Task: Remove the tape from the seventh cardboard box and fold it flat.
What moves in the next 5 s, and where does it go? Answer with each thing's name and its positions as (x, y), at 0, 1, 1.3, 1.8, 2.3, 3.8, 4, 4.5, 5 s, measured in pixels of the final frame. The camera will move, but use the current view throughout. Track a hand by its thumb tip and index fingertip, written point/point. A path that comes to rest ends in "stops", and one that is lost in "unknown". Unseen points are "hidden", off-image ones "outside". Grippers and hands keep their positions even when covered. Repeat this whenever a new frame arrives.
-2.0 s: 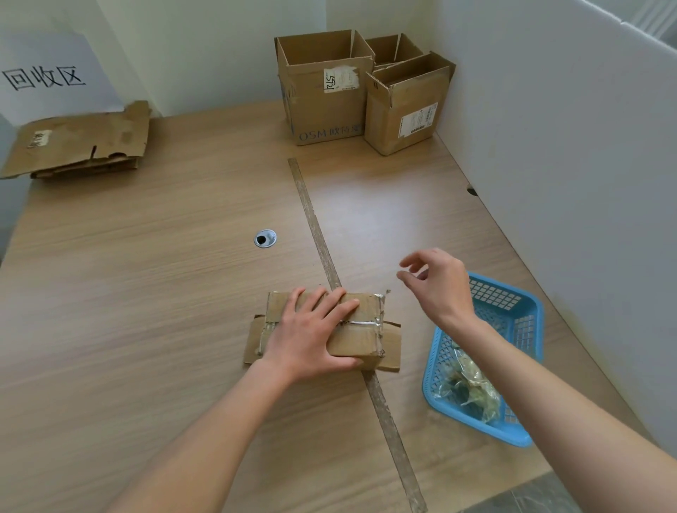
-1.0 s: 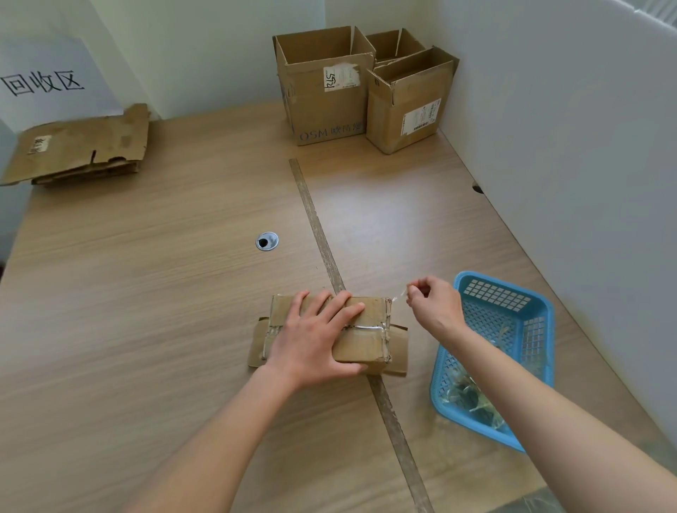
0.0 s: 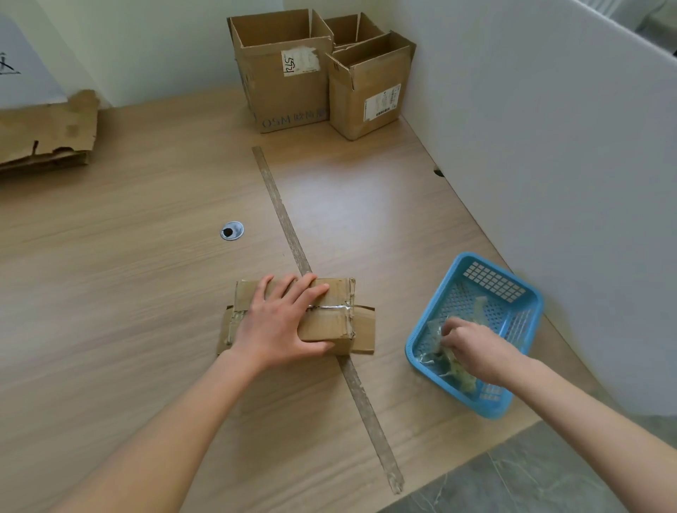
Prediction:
small flat-topped cardboard box: (295, 315) (294, 315) (295, 314) (296, 313) (299, 316) (299, 316) (301, 316) (303, 313) (323, 296)
long strip of clear tape: (331, 307) (331, 307) (331, 307) (331, 307) (331, 307) (333, 311) (334, 311) (332, 313) (326, 280)
left hand: (332, 345)/(324, 285) (333, 345)/(324, 285) (333, 343)/(323, 285) (331, 342)/(324, 285) (331, 347)/(328, 289) (329, 348)/(327, 288) (329, 349)/(328, 289) (307, 347)/(329, 288) (303, 322)/(297, 280)
right hand: (457, 345)/(449, 350) (354, 322)/(352, 295) (353, 318)/(352, 295) (365, 312)/(361, 310) (366, 327)/(366, 310) (355, 323)/(360, 310) (362, 316)/(362, 313) (360, 302)/(359, 303) (329, 312)/(335, 317)

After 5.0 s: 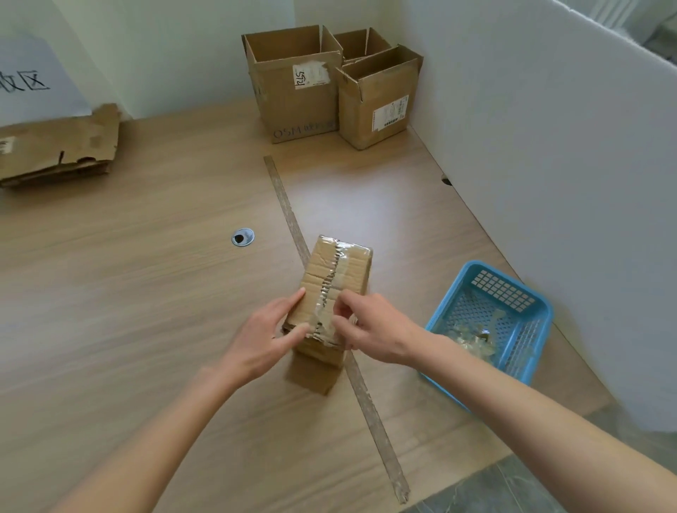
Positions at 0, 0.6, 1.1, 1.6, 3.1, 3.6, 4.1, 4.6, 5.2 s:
small flat-topped cardboard box: (329, 301) (312, 328) (315, 320) (314, 325) (298, 327) (299, 328) (304, 326) (303, 325) (311, 325)
long strip of clear tape: (332, 286) (421, 258) (368, 299) (412, 289) hidden hidden hidden hidden hidden
crumpled scrap of clear tape: hidden hidden hidden hidden (345, 289) (345, 289) (348, 290) (353, 297) (360, 289)
left hand: (308, 327)/(304, 285) (293, 363)/(300, 292) (330, 354)/(313, 291) (305, 361)/(302, 295) (287, 360)/(297, 302) (288, 363)/(298, 306) (289, 361)/(298, 306) (288, 360)/(297, 307) (293, 357)/(309, 307)
right hand: (334, 317)/(340, 322) (450, 234)/(454, 235) (350, 307)/(362, 299) (413, 282)/(417, 279) (358, 341)/(361, 339) (346, 345)/(349, 341) (350, 292)/(358, 293) (381, 266)/(379, 256) (369, 295)/(354, 281)

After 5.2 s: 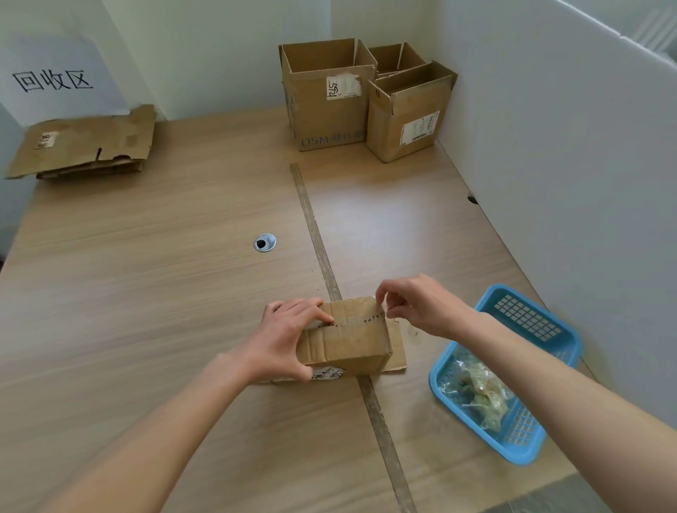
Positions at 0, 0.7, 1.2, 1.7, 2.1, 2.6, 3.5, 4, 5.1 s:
small flat-topped cardboard box: (331, 340) (316, 350) (315, 352) (316, 351) (315, 352) (317, 354) (324, 351) (315, 352) (316, 342)
crumpled scrap of clear tape: (383, 307) (375, 335) (366, 327) (376, 330) (455, 322) (490, 361) hidden hidden hidden
left hand: (311, 371)/(330, 321) (349, 402)/(353, 321) (350, 402)/(353, 318) (352, 404)/(353, 323) (354, 403)/(353, 322) (361, 405)/(356, 323) (353, 363)/(340, 291) (314, 362)/(292, 301) (240, 413)/(255, 375)
right hand: (391, 313)/(378, 298) (398, 324)/(370, 328) (368, 332)/(354, 322) (374, 327)/(372, 330) (452, 313)/(450, 311) (488, 363)/(493, 354) (363, 370)/(371, 311) (351, 404)/(377, 384) (395, 384)/(339, 366)

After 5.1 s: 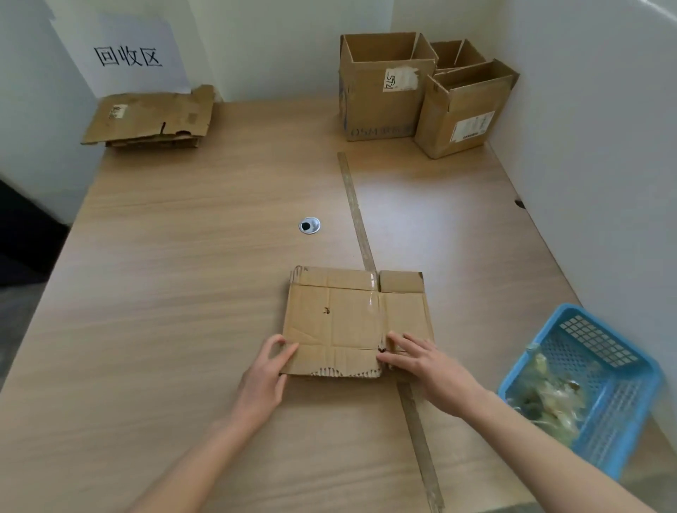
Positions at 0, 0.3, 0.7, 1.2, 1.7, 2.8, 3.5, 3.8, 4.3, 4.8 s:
small flat-topped cardboard box: (357, 323) (357, 329) (352, 338) (352, 343) (351, 335) (74, 205) outside outside outside (107, 100)
left hand: (281, 379)/(296, 347) (309, 342)/(307, 315) (343, 326)/(330, 303) (344, 326)/(335, 294) (334, 328)/(311, 299) outside outside outside outside (33, 68)/(22, 39)
right hand: (431, 372)/(377, 348) (401, 359)/(383, 336) (373, 322)/(378, 298) (372, 325)/(374, 291) (386, 325)/(394, 296) (67, 202)/(77, 122) outside outside outside (86, 74)/(104, 46)

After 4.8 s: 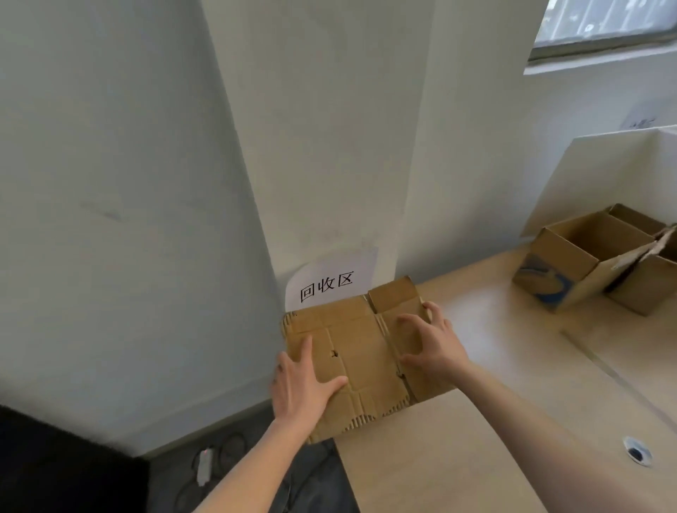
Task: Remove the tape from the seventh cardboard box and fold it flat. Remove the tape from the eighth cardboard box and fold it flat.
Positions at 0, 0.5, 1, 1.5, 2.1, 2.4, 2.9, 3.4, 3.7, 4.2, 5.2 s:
small flat-topped cardboard box: (360, 358) (356, 345) (361, 351) (357, 343) (361, 336) stops
left hand: (350, 375)/(305, 333) (351, 344)/(319, 329) (365, 358)/(350, 332) (366, 346)/(351, 320) (431, 419)/(405, 351) outside unknown
right hand: (399, 360)/(399, 317) (384, 327)/(387, 313) (367, 340)/(368, 315) (368, 329)/(372, 304) (480, 439)/(500, 371) outside unknown

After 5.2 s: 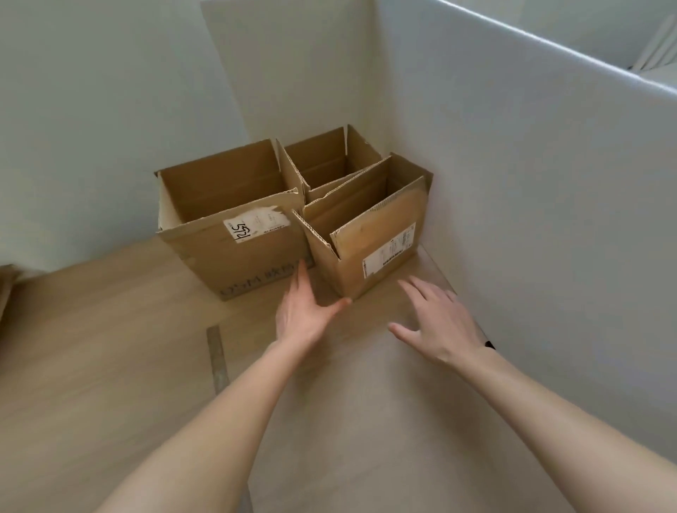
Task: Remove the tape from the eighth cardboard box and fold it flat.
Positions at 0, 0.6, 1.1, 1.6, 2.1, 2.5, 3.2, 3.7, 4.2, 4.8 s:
narrow cardboard box with white shipping label: (366, 227) (361, 244) (227, 365) hidden outside outside outside outside outside outside
left hand: (353, 298)/(298, 258) (346, 301)/(295, 259) (128, 473)/(111, 394) unknown
right hand: (389, 319)/(402, 275) (389, 328)/(406, 273) (290, 470)/(301, 365) unknown

